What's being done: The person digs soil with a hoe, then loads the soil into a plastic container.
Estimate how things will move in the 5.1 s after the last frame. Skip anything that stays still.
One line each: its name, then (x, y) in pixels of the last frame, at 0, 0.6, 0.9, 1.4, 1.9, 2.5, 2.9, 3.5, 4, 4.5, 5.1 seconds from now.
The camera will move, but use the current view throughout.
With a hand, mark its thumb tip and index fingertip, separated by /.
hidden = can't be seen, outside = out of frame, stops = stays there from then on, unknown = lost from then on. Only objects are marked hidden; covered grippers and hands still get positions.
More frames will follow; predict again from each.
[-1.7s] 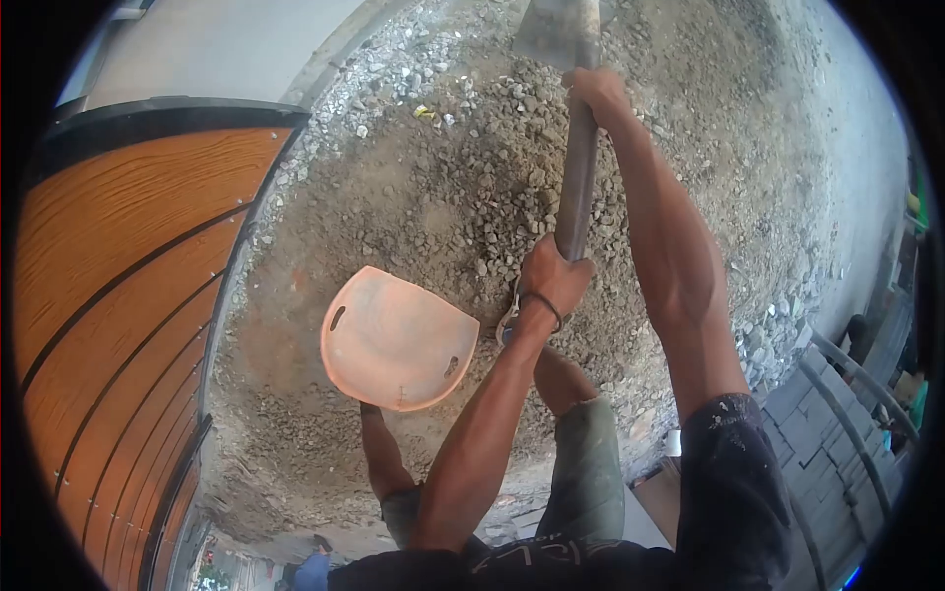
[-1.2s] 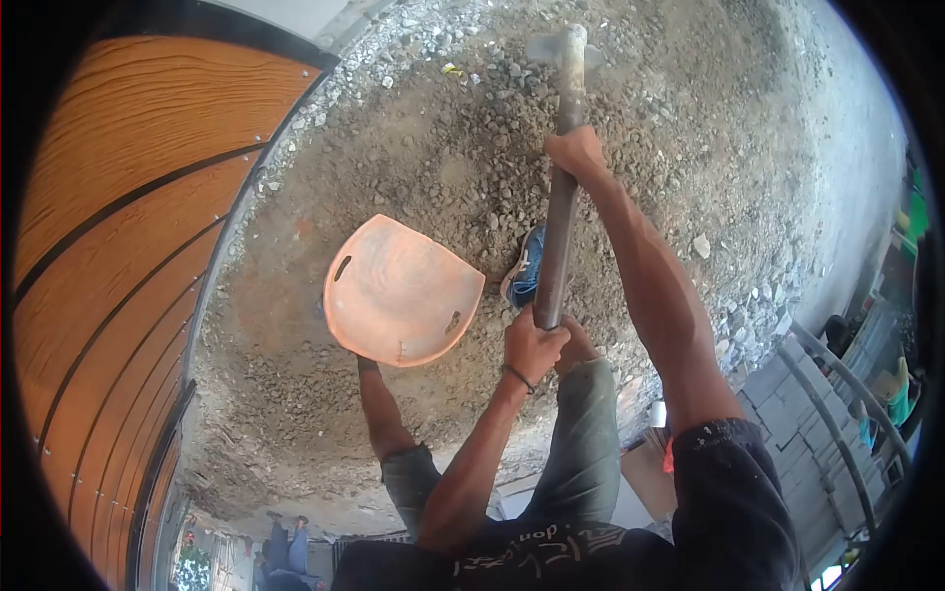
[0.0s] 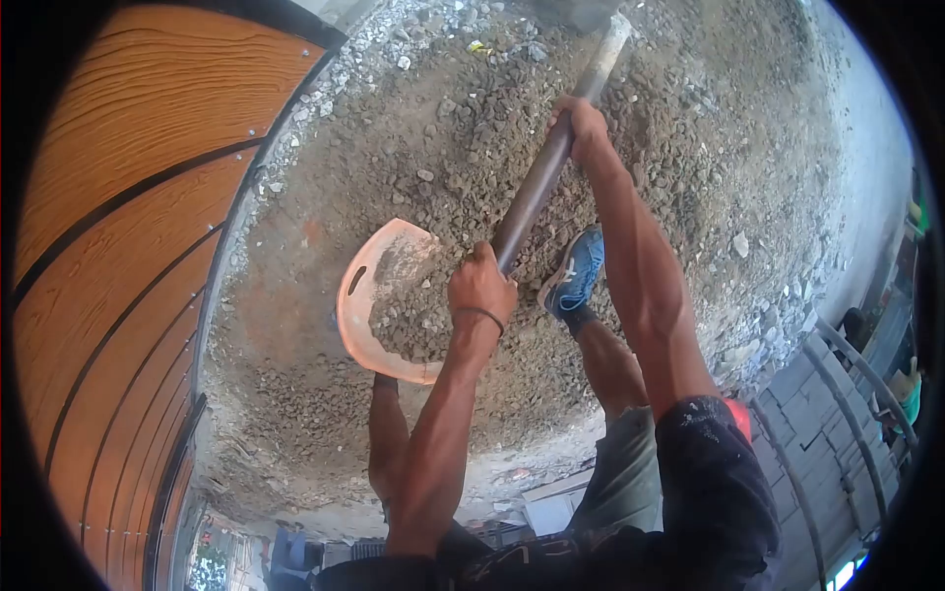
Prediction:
long-handled hoe: (579, 103) (507, 344) (536, 274) (524, 204) (568, 339) (735, 135) (674, 244) (574, 382) (775, 204) (669, 303) (519, 414)
left hand: (503, 272)/(484, 256) (465, 532)/(446, 521) (468, 492)/(445, 481) (546, 407)/(524, 397) (541, 540)/(526, 526) (706, 325)/(703, 321) (578, 445)/(571, 440) (433, 550)/(425, 533) (709, 324)/(705, 321) (566, 483)/(560, 477) (417, 572)/(406, 555)
right hand: (555, 103)/(555, 108) (479, 384)/(483, 380) (495, 330)/(502, 322) (515, 239)/(519, 239) (545, 402)/(557, 383) (712, 137)/(730, 138) (645, 248)/(651, 251) (530, 423)/(551, 403) (757, 191)/(751, 200) (634, 307)/(632, 312) (475, 454)/(492, 436)

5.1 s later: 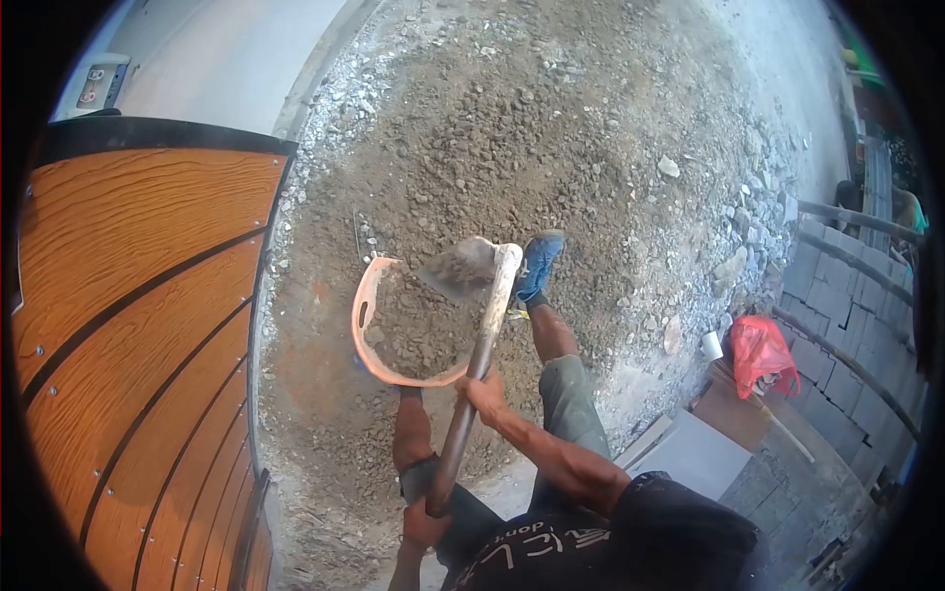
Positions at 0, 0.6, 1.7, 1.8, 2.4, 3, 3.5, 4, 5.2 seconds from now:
long-handled hoe: (484, 343) (534, 156) (458, 137) (446, 138) (449, 338) (560, 180) (500, 318) (478, 377) (445, 374)
left hand: (447, 513)/(436, 500) (477, 269)/(466, 259) (424, 261)/(412, 250) (423, 260)/(411, 250) (454, 486)/(437, 477) (518, 288)/(508, 273) (426, 434)/(419, 420) (401, 509)/(388, 496) (379, 490)/(368, 478)
right hand: (460, 382)/(472, 369) (520, 167)/(523, 172) (454, 140)/(458, 142) (443, 144)/(448, 147) (445, 361)/(453, 362) (550, 178)/(551, 182) (482, 324)/(482, 329) (450, 397)/(452, 394) (422, 385)/(422, 387)

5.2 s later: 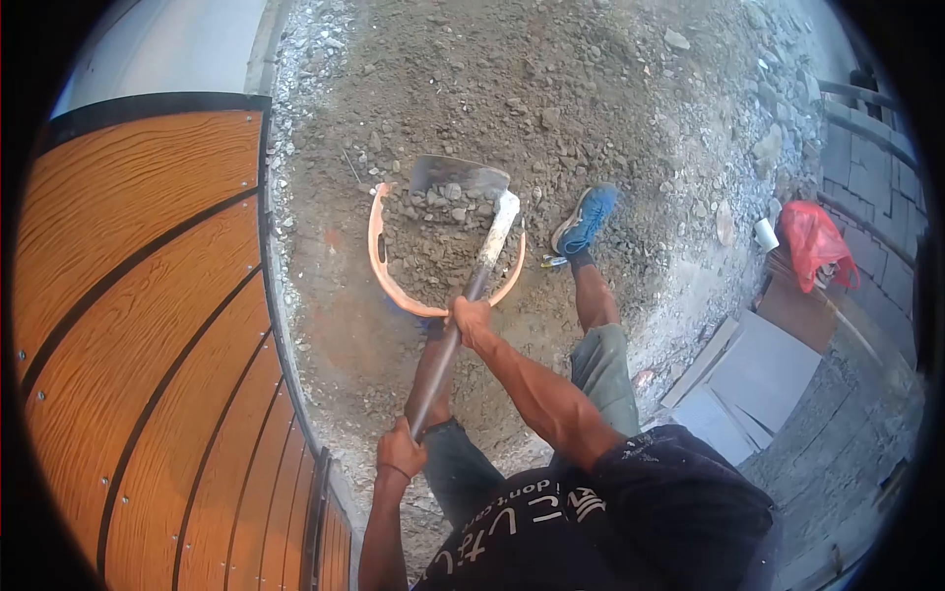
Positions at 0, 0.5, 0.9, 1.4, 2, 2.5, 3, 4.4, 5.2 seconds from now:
long-handled hoe: (477, 284) (567, 197) (575, 158) (511, 314) (565, 303) (641, 322) (603, 333) (623, 330) (623, 330)
left hand: (420, 441)/(406, 429) (528, 361)/(507, 349) (517, 284)/(507, 270) (449, 471)/(438, 461) (493, 502)/(472, 471) (421, 482)/(407, 468) (487, 441)/(482, 423) (368, 228)/(378, 237) (374, 257)/(384, 270)
right hand: (453, 304)/(455, 307) (556, 209)/(563, 207) (557, 160)/(555, 163) (483, 335)/(483, 339) (541, 339)/(543, 340) (663, 364)/(672, 352) (638, 375)/(643, 364) (528, 239)/(519, 243) (511, 261)/(506, 266)

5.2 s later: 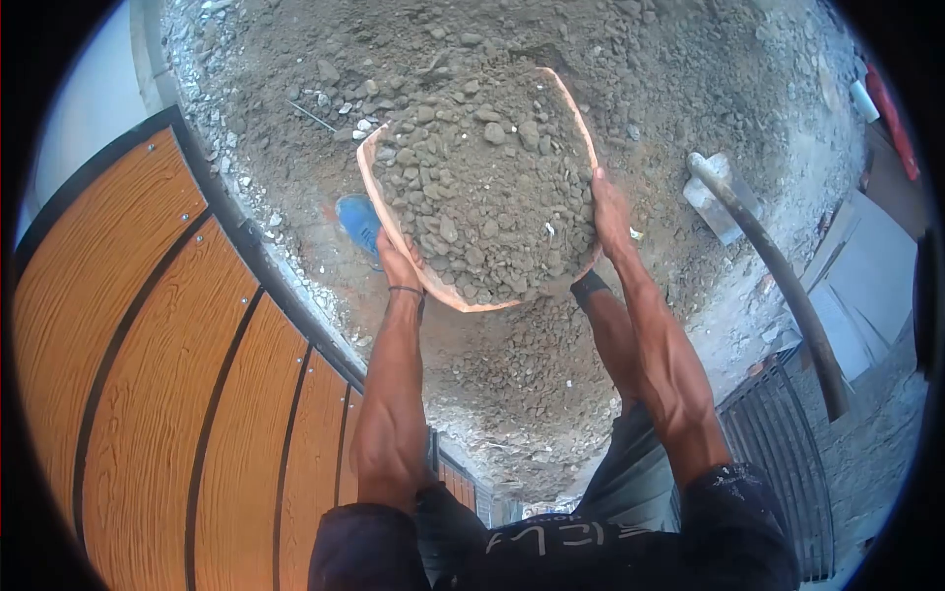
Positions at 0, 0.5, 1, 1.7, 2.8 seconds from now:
orange plastic scoop basket: (480, 189) outside hidden hidden hidden

